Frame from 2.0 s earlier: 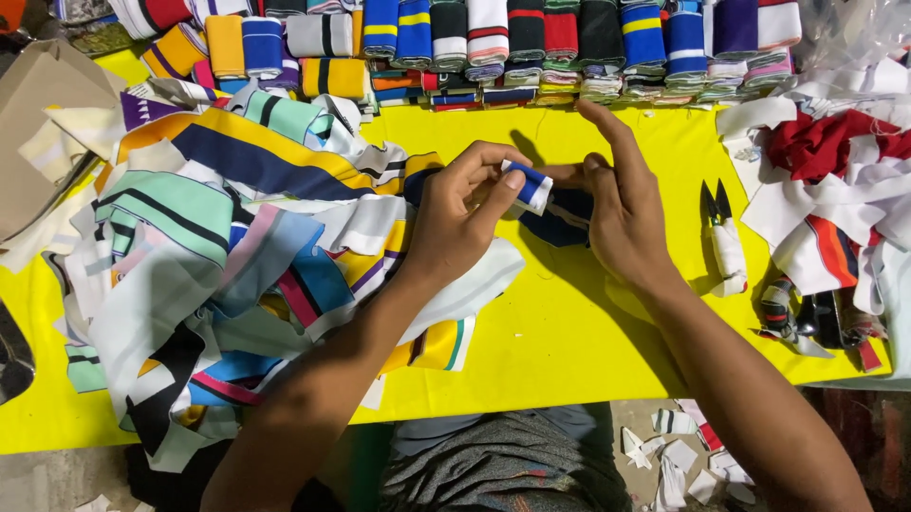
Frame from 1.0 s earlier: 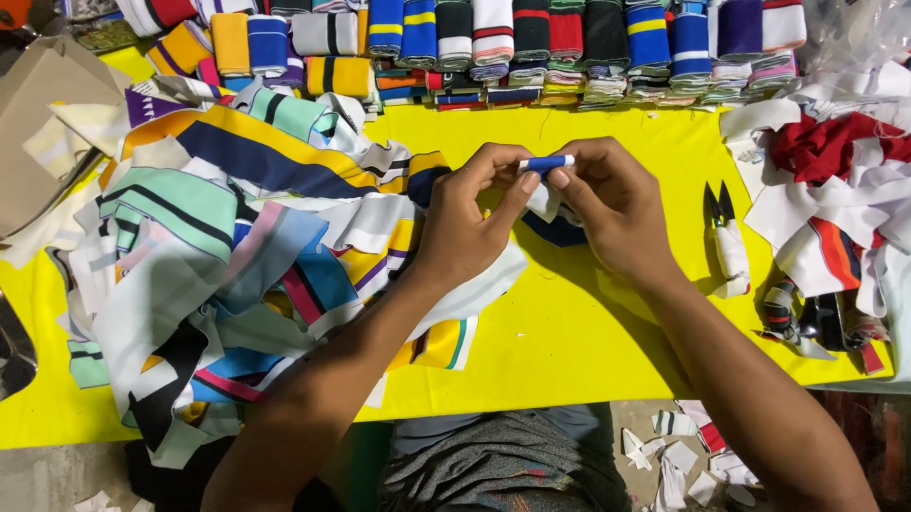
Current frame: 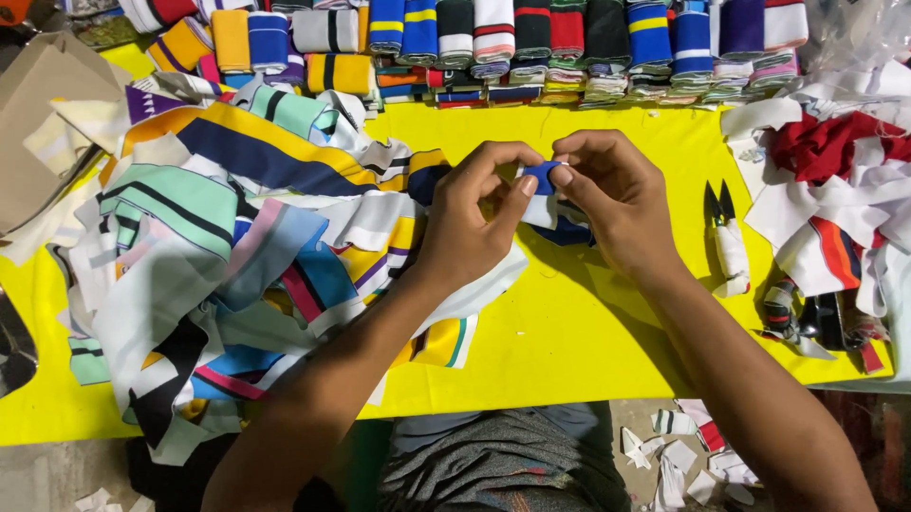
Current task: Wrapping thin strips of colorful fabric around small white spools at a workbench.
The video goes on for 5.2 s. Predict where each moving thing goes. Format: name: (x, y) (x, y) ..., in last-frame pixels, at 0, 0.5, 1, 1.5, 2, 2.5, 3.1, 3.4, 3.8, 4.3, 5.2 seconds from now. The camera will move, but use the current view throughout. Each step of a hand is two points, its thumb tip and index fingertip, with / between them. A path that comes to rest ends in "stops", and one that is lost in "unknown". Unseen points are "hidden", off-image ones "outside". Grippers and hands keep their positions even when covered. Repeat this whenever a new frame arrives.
left hand: (536, 186)/(543, 159) (532, 177)/(533, 160) (525, 171)/(530, 160) (517, 169)/(523, 156) (538, 192)/(530, 168) (529, 182)/(523, 171) (529, 185)/(524, 178) (536, 180)/(527, 165) (564, 217)/(539, 128) (526, 174)/(526, 157) (537, 183)/(533, 153)
right hand: (559, 176)/(556, 145) (552, 180)/(548, 160) (556, 178)/(565, 168) (545, 187)/(539, 175) (543, 198)/(531, 180) (558, 185)/(547, 164) (561, 178)/(547, 166) (563, 174)/(547, 158) (551, 178)/(533, 164) (559, 181)/(548, 153) (555, 182)/(551, 163)

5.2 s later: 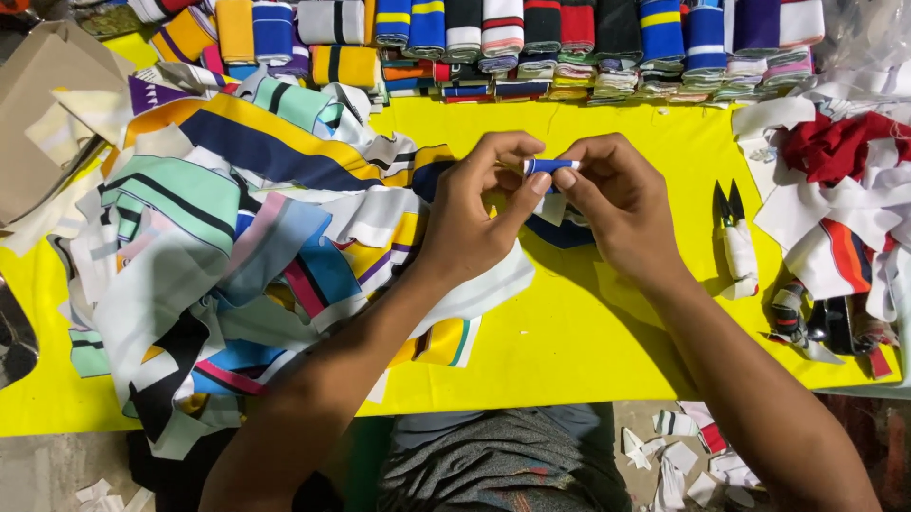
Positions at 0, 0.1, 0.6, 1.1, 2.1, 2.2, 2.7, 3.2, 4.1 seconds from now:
left hand: (545, 181)/(541, 150) (543, 183)/(540, 162) (548, 188)/(546, 158) (523, 176)/(537, 157) (543, 183)/(544, 162) (544, 184)/(544, 159) (544, 184)/(542, 157) (527, 176)/(537, 160) (538, 182)/(534, 152)

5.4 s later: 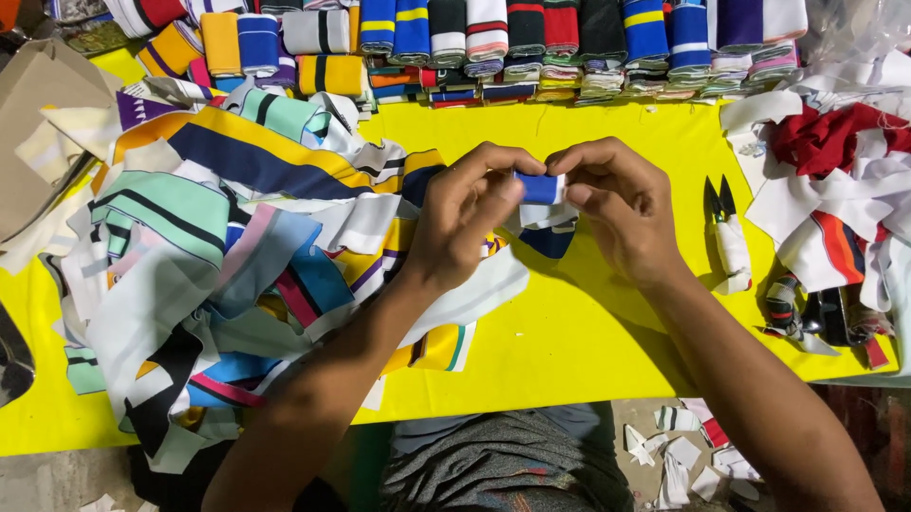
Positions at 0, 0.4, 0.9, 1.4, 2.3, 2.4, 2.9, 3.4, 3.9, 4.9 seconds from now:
blue and white fabric strip roll: (538, 188) (529, 174) (519, 172) (532, 172) (549, 163) (552, 161) (544, 167) (546, 176) (540, 165) (537, 167)
left hand: (514, 191)/(539, 164) (530, 195)/(533, 163) (527, 182)/(518, 158) (544, 197)/(513, 119) (552, 194)/(517, 107) (541, 191)/(522, 117) (527, 187)/(528, 165) (522, 182)/(531, 157) (532, 185)/(526, 147) (526, 187)/(526, 159)
right hand: (574, 186)/(560, 168) (550, 183)/(559, 140) (544, 182)/(524, 149) (553, 173)/(533, 144) (560, 170)/(549, 147) (564, 167)/(552, 142) (553, 188)/(542, 159) (560, 185)/(551, 155) stops

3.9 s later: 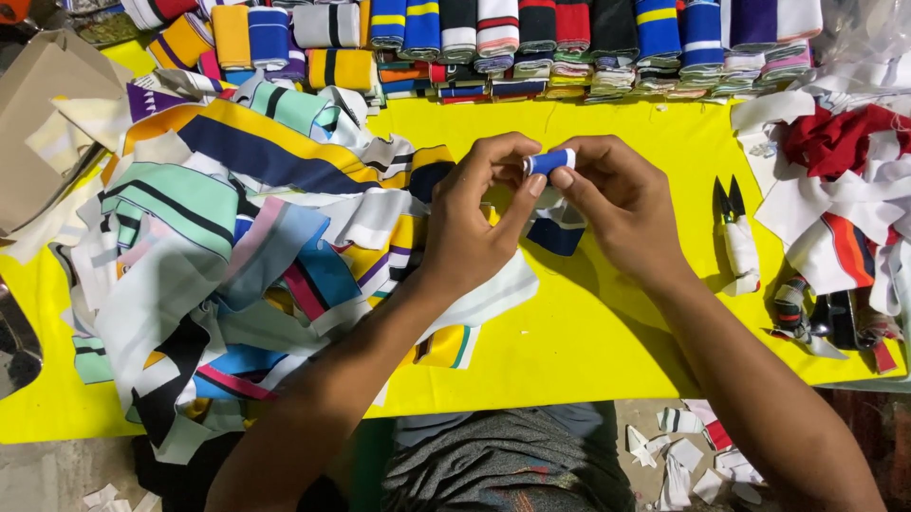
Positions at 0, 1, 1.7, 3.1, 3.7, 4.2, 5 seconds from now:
left hand: (541, 182)/(535, 144) (535, 185)/(536, 157) (512, 174)/(534, 155) (539, 189)/(537, 167) (540, 187)/(531, 142) (538, 188)/(538, 138) (534, 184)/(538, 155)
right hand: (560, 181)/(553, 151) (562, 180)/(559, 154) (568, 181)/(563, 157) (560, 189)/(549, 171) (567, 181)/(561, 160) stops

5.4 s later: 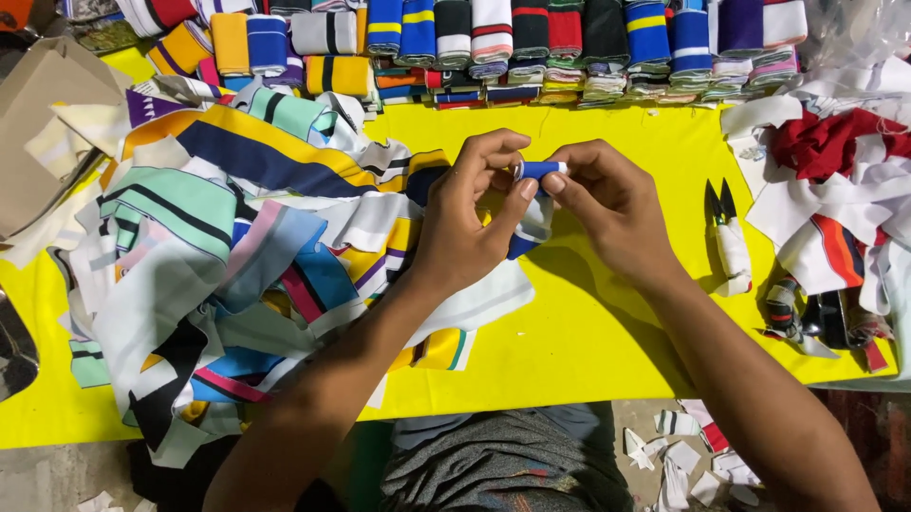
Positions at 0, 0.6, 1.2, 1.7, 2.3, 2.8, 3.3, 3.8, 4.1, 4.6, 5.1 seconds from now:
blue and white fabric strip roll: (541, 171) (543, 167) (542, 172) (536, 170) (531, 162) (537, 164) (542, 166) (653, 107) (647, 97) (560, 163) (546, 166)
left hand: (531, 188)/(523, 142) (524, 182)/(526, 159) (513, 178)/(524, 154) (527, 188)/(520, 149) (527, 181)/(524, 152) (529, 180)/(523, 155) (539, 191)/(530, 159) (558, 212)/(544, 200) (577, 272)/(579, 240) (547, 198)/(535, 156) (532, 186)/(532, 154)
right hand: (551, 181)/(544, 162) (552, 182)/(549, 164) (558, 183)/(556, 157) (564, 178)/(553, 140) (557, 178)/(547, 143) (554, 179)/(548, 163) (556, 179)/(551, 156) (661, 124)/(674, 104) (654, 114)/(663, 100) (573, 172)/(575, 153) (557, 183)/(555, 154)

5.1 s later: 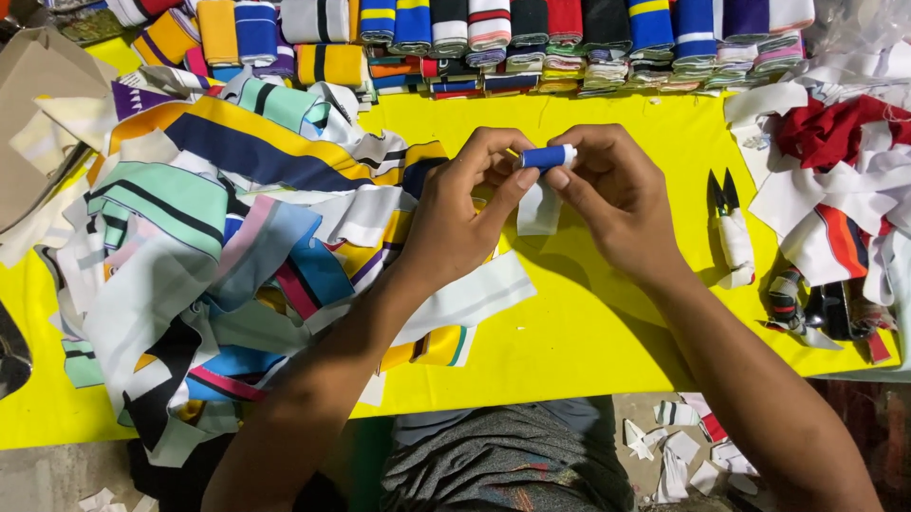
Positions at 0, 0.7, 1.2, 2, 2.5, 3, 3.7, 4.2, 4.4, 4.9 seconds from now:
blue and white fabric strip roll: (547, 158) (542, 164) (537, 163) (542, 159) (536, 171) (535, 164) (541, 163) (540, 161) (541, 160) (531, 171)
right hand: (558, 175)/(556, 145) (556, 177)/(559, 139) (550, 179)/(545, 156) (554, 179)/(549, 150) (562, 187)/(550, 156) (553, 179)/(547, 153) (551, 179)/(546, 161) (549, 184)/(544, 160) (552, 178)/(550, 151) (562, 179)/(543, 150)

